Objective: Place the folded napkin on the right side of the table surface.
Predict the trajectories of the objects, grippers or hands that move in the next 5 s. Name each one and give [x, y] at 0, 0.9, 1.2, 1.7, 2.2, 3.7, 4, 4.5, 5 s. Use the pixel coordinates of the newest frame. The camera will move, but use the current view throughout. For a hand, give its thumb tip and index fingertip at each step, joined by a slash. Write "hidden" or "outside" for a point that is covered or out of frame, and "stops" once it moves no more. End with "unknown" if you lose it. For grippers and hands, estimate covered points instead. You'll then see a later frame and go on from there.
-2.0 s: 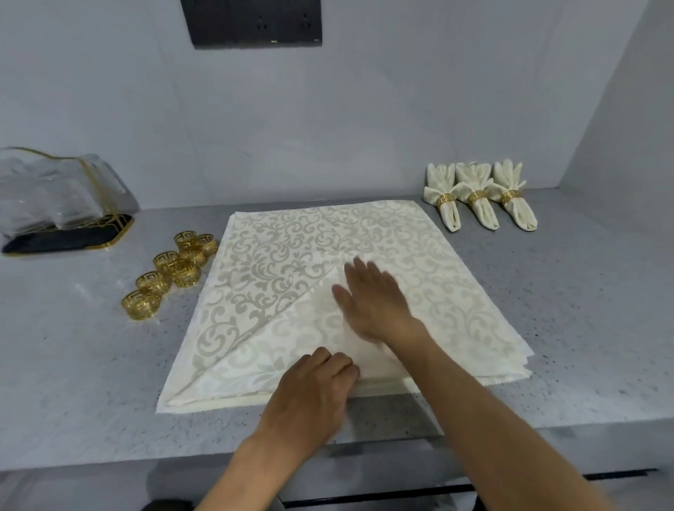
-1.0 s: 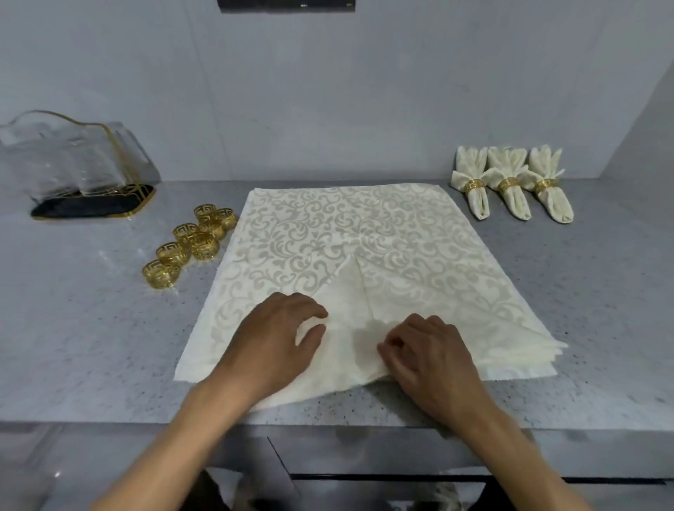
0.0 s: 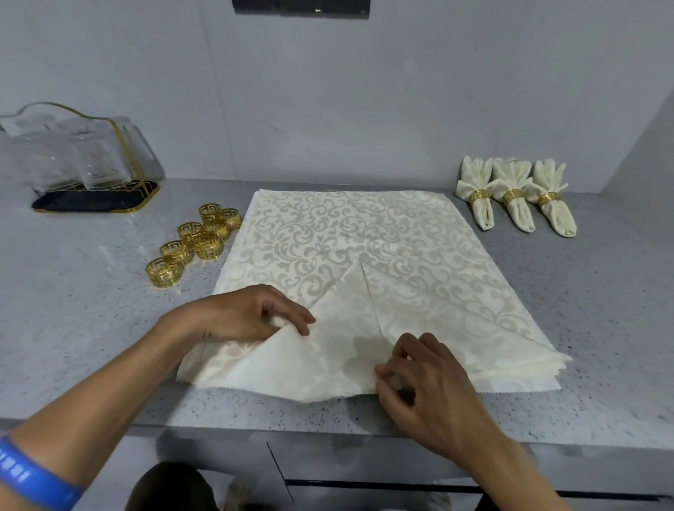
cream patterned cloth napkin: [363, 335] [388, 322] [393, 322] [402, 330] [383, 312] [370, 310] [379, 324] stops
left hand: [284, 334]/[308, 335] [315, 305]/[315, 310] [381, 368]/[385, 355] [394, 381]/[390, 387] [396, 378]/[388, 388] [394, 361]/[390, 342] [326, 314]/[330, 305] [338, 336]/[342, 322] [350, 335]/[356, 323]
right hand: [377, 376]/[386, 386] [379, 351]/[391, 354] [409, 333]/[416, 340] [500, 335]/[523, 336] [424, 270]/[430, 284] [410, 261]/[403, 261] [421, 321]/[416, 316] [416, 324]/[417, 323] [397, 343]/[399, 330]

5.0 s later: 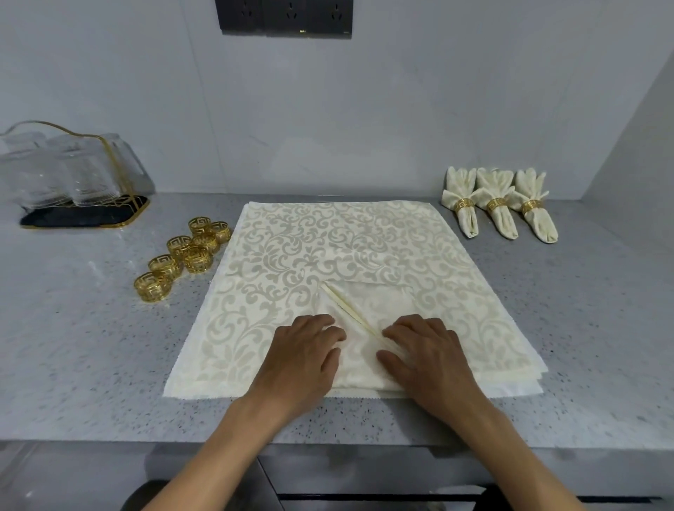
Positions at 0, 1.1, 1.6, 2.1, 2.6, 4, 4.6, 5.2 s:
cream patterned cloth napkin: [365, 335] [368, 335] [360, 328] [364, 328] [369, 322] [355, 348] [350, 351] [367, 361]
left hand: [337, 345]/[343, 333] [359, 326]/[359, 295] [337, 347]/[330, 348] [338, 335]/[336, 314] [346, 322]/[349, 324] [349, 357]/[355, 353] [337, 345]/[355, 349] [341, 348]/[357, 339]
right hand: [383, 352]/[385, 339] [390, 353]/[394, 315] [391, 347]/[394, 319] [399, 349]/[395, 347] [393, 368]/[389, 369] [364, 338]/[374, 327] [310, 415]/[309, 413] [411, 349]/[412, 353]

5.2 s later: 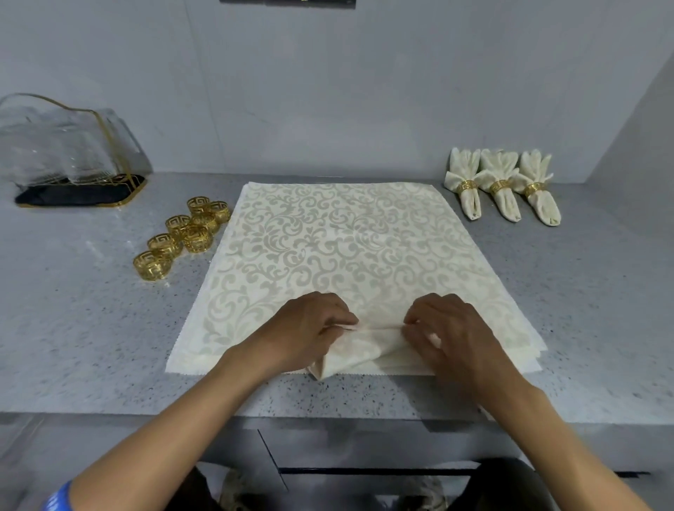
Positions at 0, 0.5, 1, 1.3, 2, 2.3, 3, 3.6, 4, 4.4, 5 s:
cream patterned cloth napkin: [369, 339] [355, 341] [353, 334] [355, 333] [356, 330] [357, 328] [336, 325] [371, 326] [371, 325] [365, 327] [362, 318]
left hand: [343, 326]/[358, 318] [336, 334]/[341, 330] [337, 365]/[343, 326] [337, 355]/[336, 331] [325, 346]/[332, 332] [329, 355]/[325, 339] [329, 317]/[327, 316] [354, 334]/[356, 294] [355, 333]/[355, 291] [363, 340]/[356, 292] [336, 347]/[354, 325]
right hand: [412, 327]/[413, 332] [383, 346]/[378, 331] [385, 335]/[377, 329] [386, 330]/[380, 332] [399, 345]/[385, 332] [404, 341]/[396, 339] [377, 327]/[364, 299] [403, 329]/[400, 291] [394, 342]/[380, 306] [389, 343]/[377, 327] [394, 330]/[377, 321]

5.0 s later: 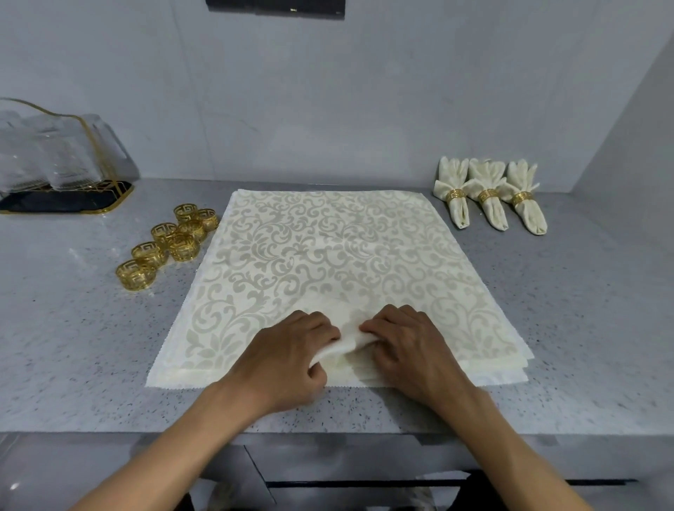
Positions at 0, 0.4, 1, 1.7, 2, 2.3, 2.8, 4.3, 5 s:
cream patterned cloth napkin: [350, 329] [342, 313] [347, 314] [320, 311] [324, 309] [330, 319] [336, 322] [378, 312] [351, 342]
gold napkin ring: [183, 248] [183, 248] [183, 248] [258, 263] [290, 269] [330, 278] [337, 288] [417, 318] [373, 345]
left hand: [323, 360]/[341, 336] [320, 305]/[320, 288] [323, 306]/[324, 303] [199, 250]/[197, 233] [190, 251]/[192, 247] [319, 311]/[329, 302] [319, 325]/[331, 322] [338, 308]/[348, 310] [323, 340]/[328, 333]
right hand: [381, 341]/[365, 332] [378, 312]/[376, 300] [389, 332]/[394, 331] [338, 360]/[343, 336] [342, 354]/[341, 333] [339, 346]/[331, 322] [360, 326]/[353, 319] [417, 338]/[429, 295] [394, 343]/[389, 325]

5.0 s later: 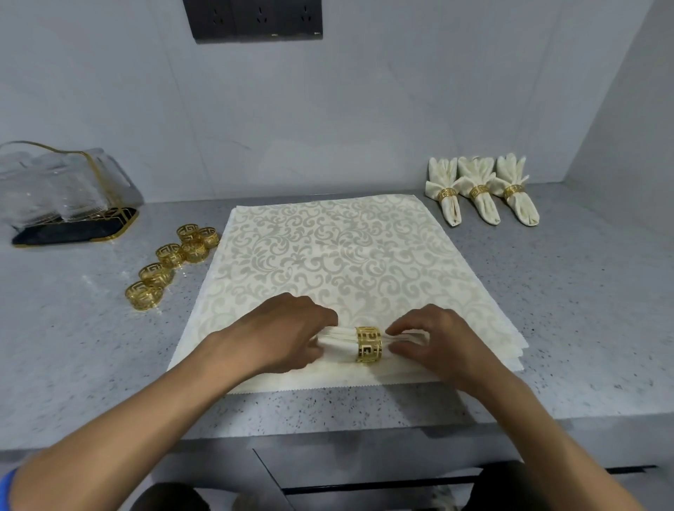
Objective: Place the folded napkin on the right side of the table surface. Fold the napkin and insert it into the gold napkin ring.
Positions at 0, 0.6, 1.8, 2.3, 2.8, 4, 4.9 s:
cream patterned cloth napkin: [348, 343] [352, 339] [342, 343] [346, 342] [346, 334] [577, 179] [540, 187]
gold napkin ring: [369, 345] [358, 349] [341, 336] [344, 338] [344, 330] [577, 183] [538, 188]
left hand: [320, 343]/[325, 337] [345, 340]/[359, 331] [317, 334]/[313, 333] [304, 309]/[312, 286] [293, 322]/[290, 313] [510, 243]/[506, 248] [481, 251]/[486, 240]
right hand: [389, 342]/[384, 324] [383, 353]/[380, 347] [366, 327]/[374, 330] [380, 282]/[368, 262] [387, 295]/[390, 284] [581, 189]/[588, 204] [494, 249]/[497, 251]

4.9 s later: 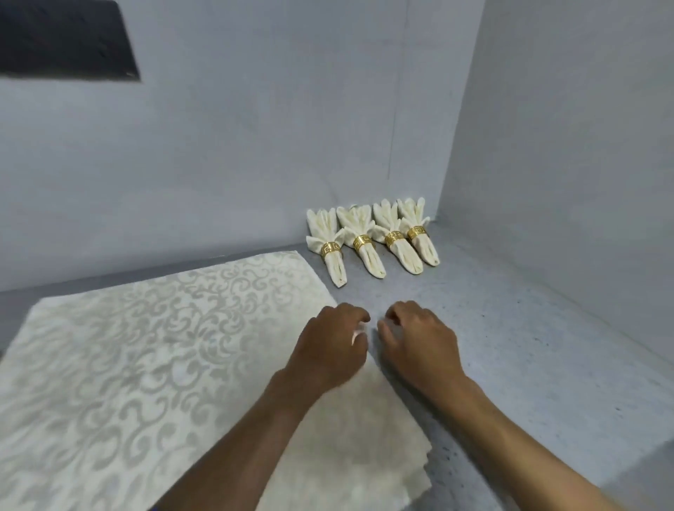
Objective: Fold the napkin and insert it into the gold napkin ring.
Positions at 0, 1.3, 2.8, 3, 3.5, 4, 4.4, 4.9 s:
cream patterned cloth napkin: [195, 369] [217, 364] [229, 368] [227, 370] [233, 370] [223, 368] stops
left hand: [366, 325]/[371, 308] outside outside outside outside outside outside outside
right hand: [380, 318]/[385, 317] [337, 425]/[319, 422] [328, 349]/[322, 345] [328, 339]/[327, 340] [323, 339]/[330, 323] [350, 363]/[339, 358] [356, 350]/[338, 348] outside/[131, 494]

